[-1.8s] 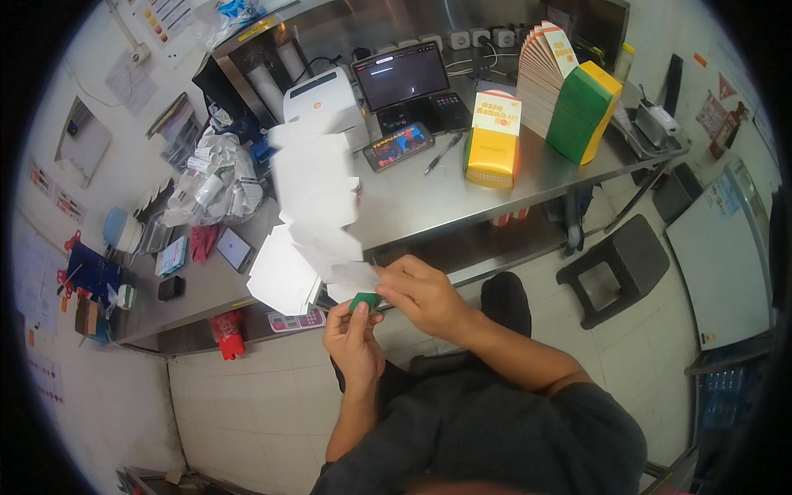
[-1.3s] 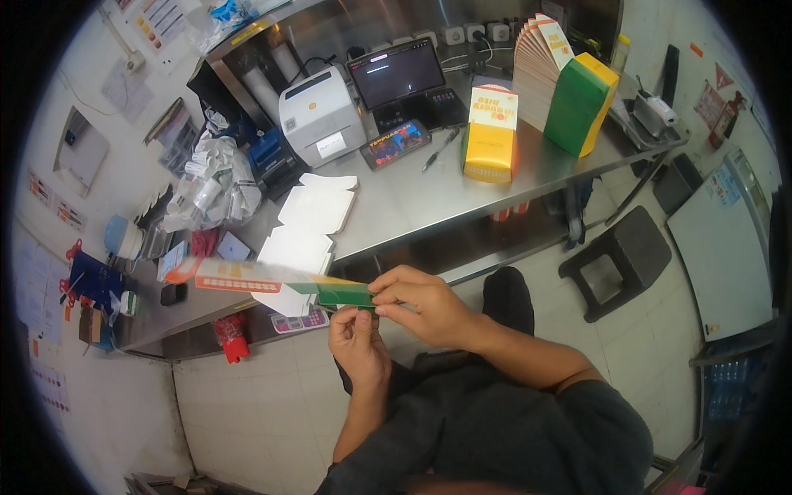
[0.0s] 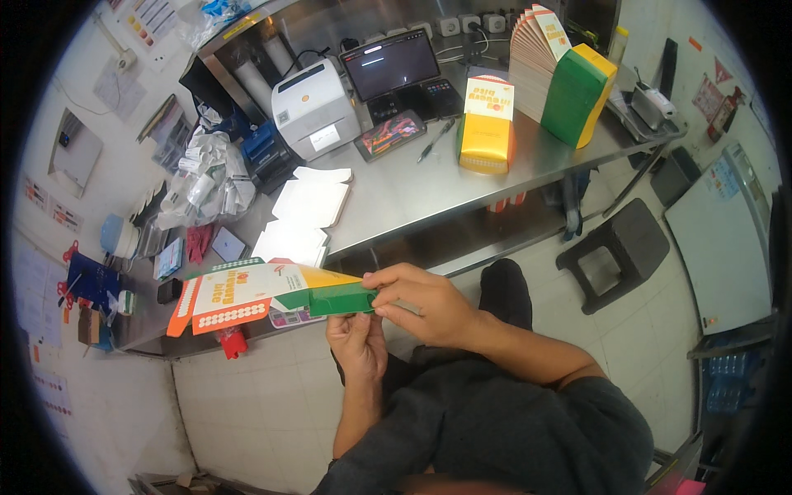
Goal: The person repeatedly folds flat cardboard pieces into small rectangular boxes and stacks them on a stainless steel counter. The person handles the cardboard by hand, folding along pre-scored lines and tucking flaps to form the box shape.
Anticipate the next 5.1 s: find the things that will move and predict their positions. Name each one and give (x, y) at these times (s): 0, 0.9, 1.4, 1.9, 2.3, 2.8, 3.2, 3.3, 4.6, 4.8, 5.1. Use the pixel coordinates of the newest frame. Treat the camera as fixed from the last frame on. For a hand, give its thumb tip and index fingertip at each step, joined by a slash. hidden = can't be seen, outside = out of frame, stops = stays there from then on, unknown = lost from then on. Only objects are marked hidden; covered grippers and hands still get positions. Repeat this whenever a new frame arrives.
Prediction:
printed cardboard box blank: (275, 290) (302, 280) (326, 329) (327, 319) (332, 335) (352, 304) (383, 305) (379, 281) (387, 319) (390, 322) (381, 314)
left hand: (363, 311)/(352, 292) (352, 320)/(343, 285) (372, 315)/(364, 302) (373, 310)/(356, 290) (365, 319)/(355, 296) (410, 316)/(404, 308) (361, 293)/(372, 292) (365, 292)/(372, 292) (380, 293)/(377, 288) (380, 294)/(376, 290) (379, 296)/(369, 289)
right hand: (383, 314)/(379, 303) (383, 317)/(362, 299) (384, 297)/(376, 285) (389, 297)/(386, 293) (389, 303)/(390, 296) (397, 337)/(372, 305) (399, 310)/(390, 301) (398, 308)/(390, 300) (392, 286)/(388, 285) (391, 286)/(387, 285) (388, 295)/(384, 290)

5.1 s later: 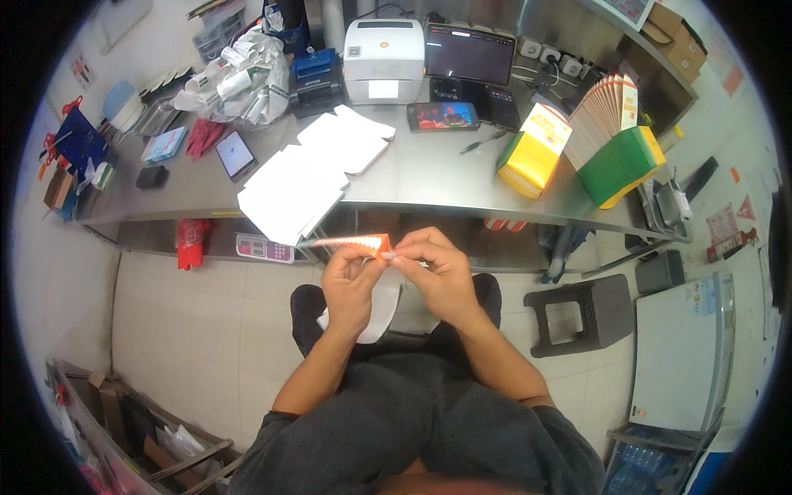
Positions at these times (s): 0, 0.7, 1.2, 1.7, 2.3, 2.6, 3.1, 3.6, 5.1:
printed cardboard box blank: (377, 280) (367, 231) (447, 260) (384, 229) (324, 230) (319, 227) (321, 235) (322, 247) (330, 263)
left hand: (381, 261)/(374, 251) (391, 279)/(389, 266) (420, 338)/(426, 336) (393, 302)/(397, 285) (381, 267)/(379, 264) (382, 270)/(382, 261) (377, 266)/(378, 263) (380, 268)/(383, 267) (378, 286)/(379, 276)
right hand: (394, 263)/(391, 257) (394, 275)/(410, 246) (528, 244)/(490, 238) (426, 261)/(420, 257) (392, 278)/(394, 257) (392, 267)/(397, 257) (402, 259)/(401, 255) (405, 264)/(402, 259) (400, 296)/(400, 286)

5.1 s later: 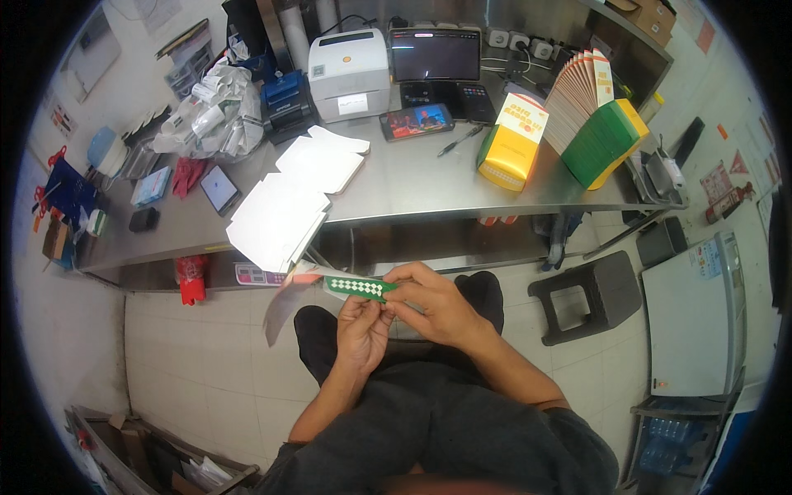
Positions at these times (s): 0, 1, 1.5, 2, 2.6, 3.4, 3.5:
printed cardboard box blank: (322, 285) (369, 267) (384, 274) (360, 288) (369, 300) (372, 307) (373, 307)
left hand: (372, 301)/(372, 291) (393, 321)/(391, 310) (386, 336)/(387, 328) (398, 314)/(383, 296) (383, 302)/(384, 298) (377, 303)/(374, 289) (377, 303)/(374, 290)
right hand: (394, 309)/(392, 299) (400, 299)/(404, 258) (418, 278)/(416, 275) (404, 296)/(403, 294) (398, 304)/(397, 298) (390, 306)/(390, 299) (390, 307)/(390, 298)

